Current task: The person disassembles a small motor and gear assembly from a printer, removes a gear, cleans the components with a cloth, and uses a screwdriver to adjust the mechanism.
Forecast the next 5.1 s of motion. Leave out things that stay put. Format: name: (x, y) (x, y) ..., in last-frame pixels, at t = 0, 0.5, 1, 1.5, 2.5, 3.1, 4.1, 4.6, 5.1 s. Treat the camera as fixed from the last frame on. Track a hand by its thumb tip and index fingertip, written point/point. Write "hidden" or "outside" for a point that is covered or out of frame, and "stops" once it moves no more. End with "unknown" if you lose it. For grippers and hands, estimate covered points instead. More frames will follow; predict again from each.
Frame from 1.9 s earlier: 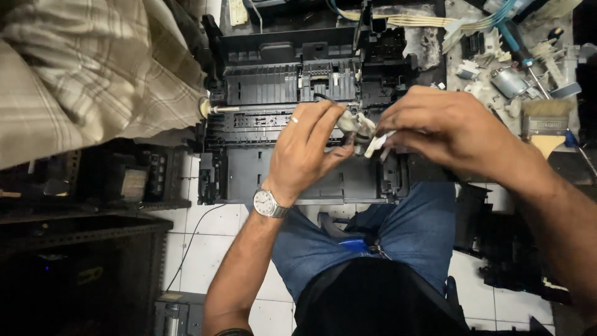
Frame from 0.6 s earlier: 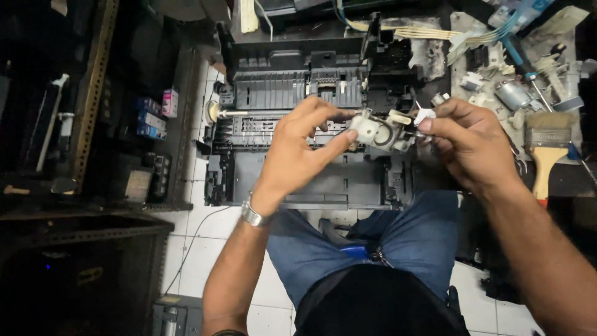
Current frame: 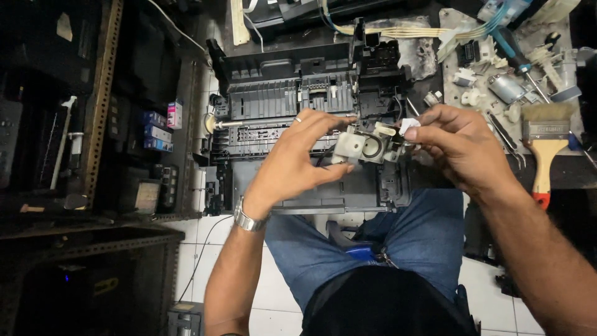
off-white plastic pump gear housing with black tube: (368, 146) (365, 145) (363, 145) (360, 147) (365, 145) (356, 153) (358, 140) (353, 148) (353, 147)
crumpled ink-stained white tissue: (409, 127) (404, 120) (397, 139) (373, 136) (390, 128) (361, 129) (400, 105) (374, 113) (366, 119)
left hand: (354, 169)/(351, 120) (352, 176)/(350, 121) (355, 176)/(346, 123) (358, 172)/(349, 125) (362, 175)/(350, 123) (366, 168)/(352, 128) (358, 169)/(339, 120) (362, 166)/(345, 123) (363, 164)/(347, 121)
right hand: (407, 133)/(418, 129) (403, 129)/(408, 122) (404, 153)/(411, 137) (371, 164)/(376, 137) (386, 150)/(394, 125) (359, 145)/(372, 134) (415, 126)/(420, 104) (373, 132)/(367, 119) (365, 132)/(380, 131)

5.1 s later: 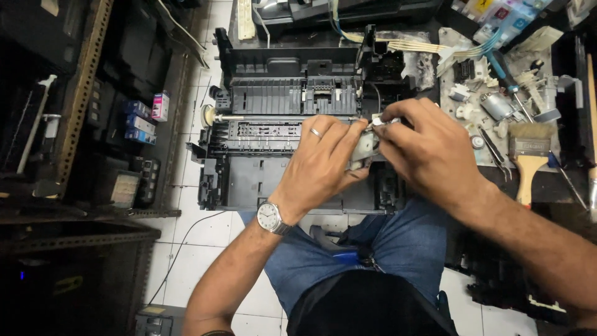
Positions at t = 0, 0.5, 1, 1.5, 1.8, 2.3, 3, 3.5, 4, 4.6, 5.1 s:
off-white plastic pump gear housing with black tube: (365, 147) (372, 138) (375, 143) (359, 134) (366, 127) (384, 151) (380, 163) (374, 165) (360, 173) (342, 173) (341, 168)
crumpled ink-stained white tissue: (381, 120) (388, 121) (390, 133) (478, 114) (461, 141) stops
left hand: (371, 165)/(362, 121) (375, 163)/(364, 118) (387, 165)/(371, 121) (352, 156)/(345, 112) (354, 143)/(359, 102) (368, 159)/(386, 122) (364, 169)/(367, 114) (353, 184)/(348, 163) (351, 189)/(353, 167) (339, 186)/(340, 156) (336, 182)/(339, 153)
right hand: (378, 133)/(393, 133) (392, 138)/(394, 128) (391, 148)/(396, 143) (483, 126)/(488, 125) (462, 153)/(469, 146) (416, 199)/(449, 161) (389, 190)/(424, 165) (385, 191)/(417, 162) (371, 200)/(399, 170) (447, 185)/(451, 196) (495, 155)/(514, 149)

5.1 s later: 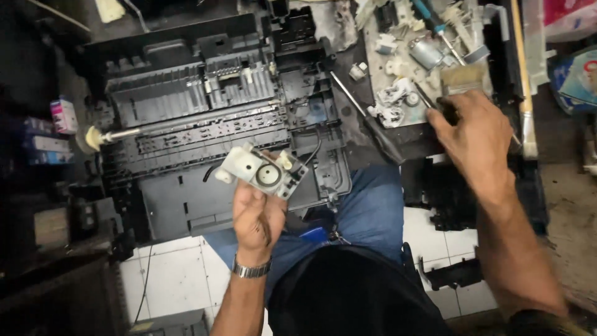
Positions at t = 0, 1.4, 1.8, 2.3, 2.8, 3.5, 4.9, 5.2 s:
off-white plastic pump gear housing with black tube: (264, 172) (285, 174) (286, 178) (290, 176) stops
metal tweezers: (426, 99) (341, 211) (332, 212) (338, 221) (323, 211) (323, 215) (343, 188) (342, 188)
left hand: (261, 192)/(259, 153) (275, 192)/(274, 155) (276, 195)/(280, 157) (279, 193)/(277, 159) (281, 194)/(282, 161) (283, 194)/(282, 162) (279, 189)/(279, 159) (279, 189)/(278, 157)
right hand: (429, 112)/(447, 101) (322, 214)/(332, 201) (309, 215)/(315, 199) (313, 217)/(317, 211) (305, 217)/(308, 201) (309, 217)/(312, 199) (327, 187)/(332, 179) (325, 188)/(330, 179)

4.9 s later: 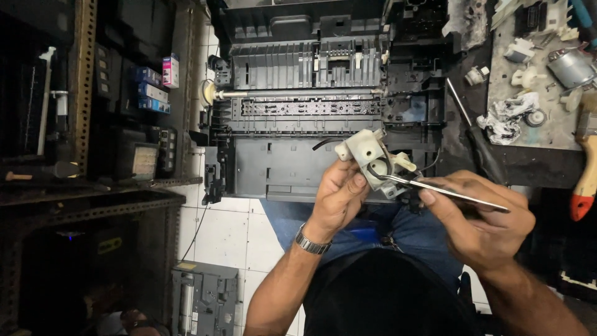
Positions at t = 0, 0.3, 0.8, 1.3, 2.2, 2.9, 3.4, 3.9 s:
off-white plastic pump gear housing with black tube: (377, 165) (377, 165) (368, 170) (366, 166) (348, 157) (361, 142) (356, 132) (354, 110)
metal tweezers: (446, 193) (447, 193) (429, 222) (413, 216) hidden (544, 118) stops
left hand: (363, 178)/(370, 149) (364, 178)/(369, 148) (357, 182)/(366, 155) (357, 178)/(368, 151) (342, 172)/(348, 139) (353, 159)/(350, 131) (351, 159)/(345, 128) (343, 190)/(344, 181)
right hand: (423, 188)/(430, 181) (421, 189)/(429, 181) (398, 209)/(404, 205) (389, 211)/(394, 197) (550, 134)/(569, 135) (398, 186)/(421, 162) (376, 158)/(394, 111) (373, 130)/(382, 79)

